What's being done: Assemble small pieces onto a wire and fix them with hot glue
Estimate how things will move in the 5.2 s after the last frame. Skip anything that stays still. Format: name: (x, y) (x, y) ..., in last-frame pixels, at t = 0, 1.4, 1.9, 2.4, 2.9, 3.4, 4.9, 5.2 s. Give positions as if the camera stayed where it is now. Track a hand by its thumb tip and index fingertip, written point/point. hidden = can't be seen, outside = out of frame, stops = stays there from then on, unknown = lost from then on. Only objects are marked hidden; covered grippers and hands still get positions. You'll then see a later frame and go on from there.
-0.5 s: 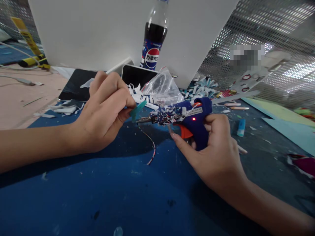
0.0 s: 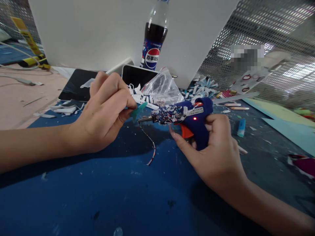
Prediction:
blue hot glue gun: (187, 115) (188, 115) (188, 114) (188, 114) (188, 115) (216, 109) (230, 123) (230, 123)
thin beaded wire: (154, 144) (153, 142) (152, 144) (150, 143) (152, 145) (157, 138) (154, 142) (137, 142)
left hand: (130, 103)/(129, 111) (130, 106)/(129, 113) (131, 108)/(130, 117) (132, 109)/(127, 116) (135, 107)/(125, 117) (133, 104)/(125, 114) (131, 110)/(129, 119) (125, 105)/(123, 116)
right hand: (175, 134)/(198, 126) (176, 133)/(197, 125) (175, 131)/(198, 123) (176, 133)/(199, 125) (177, 133)/(200, 125) (205, 113)/(219, 114) (183, 141)/(181, 115) (132, 144)/(132, 121)

